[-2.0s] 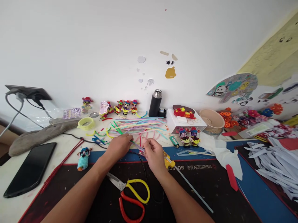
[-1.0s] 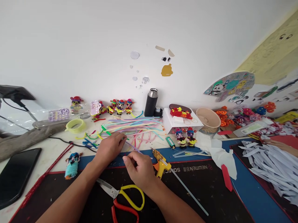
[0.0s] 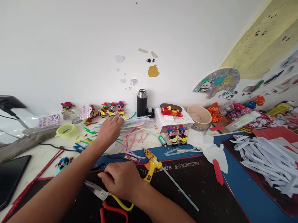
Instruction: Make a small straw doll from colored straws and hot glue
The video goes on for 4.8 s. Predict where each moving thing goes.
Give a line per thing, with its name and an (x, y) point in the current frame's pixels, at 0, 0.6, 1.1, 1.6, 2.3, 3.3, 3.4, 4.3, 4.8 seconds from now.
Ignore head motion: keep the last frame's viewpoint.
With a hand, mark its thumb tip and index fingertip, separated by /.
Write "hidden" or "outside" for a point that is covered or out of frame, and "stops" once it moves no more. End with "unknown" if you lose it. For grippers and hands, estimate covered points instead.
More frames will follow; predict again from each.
pale mint green straw: hidden (134, 128) (133, 116) (134, 128) (133, 126) hidden hidden hidden hidden
left hand: (118, 127)/(123, 123) (119, 140)/(125, 136) (119, 129)/(126, 127) (124, 140)/(127, 138) (121, 138)/(126, 136) (123, 131)/(124, 132) (122, 127)/(122, 128) (114, 146)/(114, 149) (116, 132)/(115, 134)
right hand: (97, 177)/(106, 177) (91, 188)/(103, 184) (89, 194)/(101, 186) (90, 196)/(101, 187) (90, 197)/(100, 189) (89, 199)/(100, 188) (89, 199)/(99, 189) (87, 201)/(98, 191) (89, 196)/(100, 187)

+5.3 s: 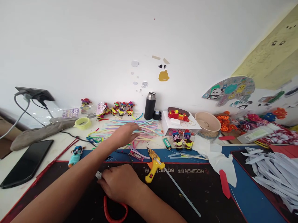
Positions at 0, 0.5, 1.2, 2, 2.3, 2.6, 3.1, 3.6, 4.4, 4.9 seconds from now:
left hand: (138, 132)/(141, 130) (129, 133)/(134, 134) (131, 143)/(136, 140) (124, 129)/(128, 125) (126, 140)/(130, 136) (126, 130)/(127, 131) (125, 120)/(124, 121) (126, 122)/(125, 124) (134, 132)/(133, 134) (134, 138)/(135, 139)
right hand: (96, 183)/(105, 178) (95, 186)/(104, 179) (96, 187)/(104, 182) (94, 190)/(103, 182) (94, 190)/(103, 182) (93, 191)/(103, 182) (92, 192)/(101, 184) (92, 193)/(101, 184) (92, 192)/(101, 184) (92, 194)/(100, 186)

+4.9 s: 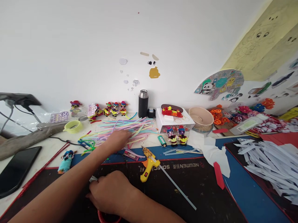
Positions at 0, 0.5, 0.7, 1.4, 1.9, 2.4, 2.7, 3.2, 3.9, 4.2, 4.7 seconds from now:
long pale pink straw: hidden hidden hidden (117, 117) (124, 120) (121, 134) (123, 142) (127, 138) (131, 135) (125, 139) (123, 144)
left hand: (128, 138)/(129, 140) (122, 130)/(125, 128) (126, 133)/(127, 133) (118, 122)/(118, 123) (115, 128)/(114, 129) (109, 141)/(110, 143) (117, 148)/(119, 148) (112, 140)/(114, 144) (104, 135)/(106, 137) (116, 147)/(120, 144) (104, 137)/(112, 135)
right hand: (84, 200)/(93, 190) (82, 201)/(92, 190) (83, 200)/(92, 191) (84, 194)/(95, 185) (97, 173)/(103, 172) (116, 145)/(116, 147) (117, 143)/(121, 152) (129, 136)/(133, 145) (139, 132)/(143, 142) (134, 134)/(139, 145) (122, 142)/(125, 149)

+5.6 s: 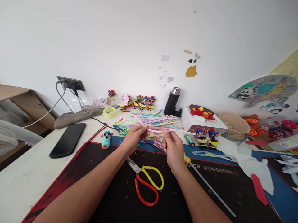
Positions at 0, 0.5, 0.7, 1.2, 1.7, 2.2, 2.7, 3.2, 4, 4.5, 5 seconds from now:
long pale pink straw: (161, 131) (158, 133) (157, 133) (150, 144) (148, 143) (146, 141) (146, 136) (145, 131) (145, 131) (146, 132) (167, 121)
left hand: (150, 125)/(149, 131) (152, 126)/(150, 132) (152, 126)/(150, 131) (151, 126)/(151, 129) (150, 127)/(152, 130) (148, 129)/(150, 130) (149, 127)/(147, 129) (146, 122)/(144, 124) (146, 122)/(144, 124) (146, 122)/(144, 124) (167, 165)/(165, 162)
right hand: (165, 129)/(165, 141) (165, 129)/(164, 137) (164, 129)/(160, 135) (152, 136)/(151, 145) (147, 143)/(149, 152) (147, 144)/(150, 154) (146, 141)/(147, 150) (149, 139)/(147, 145) (147, 140)/(147, 150) (148, 140)/(146, 149) (167, 127)/(161, 132)

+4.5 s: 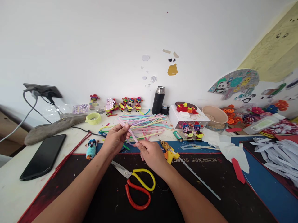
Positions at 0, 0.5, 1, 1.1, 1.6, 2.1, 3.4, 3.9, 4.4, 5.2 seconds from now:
long pale pink straw: (133, 135) (153, 121) (148, 124) (145, 125) (131, 130) (133, 132) (131, 131) (133, 134) (136, 135) (136, 136)
left hand: (130, 125)/(130, 127) (154, 166)/(153, 163) (148, 141)/(147, 146) (144, 136)/(146, 138) (136, 133)/(136, 134) (135, 129)/(134, 131) (130, 124)/(130, 127) (137, 134)/(138, 135) (135, 128)/(139, 130) (137, 130)/(141, 132)
right hand: (135, 143)/(135, 152) (153, 127)/(148, 133) (147, 131)/(144, 137) (145, 132)/(143, 140) (138, 140)/(134, 146) (143, 134)/(139, 141) (140, 137)/(140, 145) stops

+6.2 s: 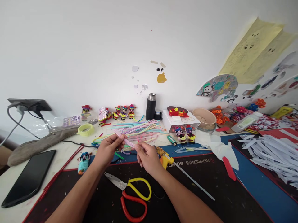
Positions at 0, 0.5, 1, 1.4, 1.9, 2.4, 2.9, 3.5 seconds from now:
long pale pink straw: (127, 141) (128, 141) (127, 141) (127, 139) (126, 139) (128, 136) (135, 140) (136, 143)
left hand: (126, 136)/(126, 139) (123, 135)/(124, 139) (123, 136)/(123, 137) (123, 135)/(123, 136) (121, 135)/(122, 135) (123, 135)/(123, 135) (131, 141)/(133, 140) (134, 143)/(135, 143)
right hand: (135, 144)/(133, 151) (140, 137)/(132, 151) (138, 139)/(132, 152) (138, 140)/(134, 151) (139, 139)/(134, 151) (141, 138)/(136, 145) (140, 139)/(142, 148) (141, 139)/(142, 147)

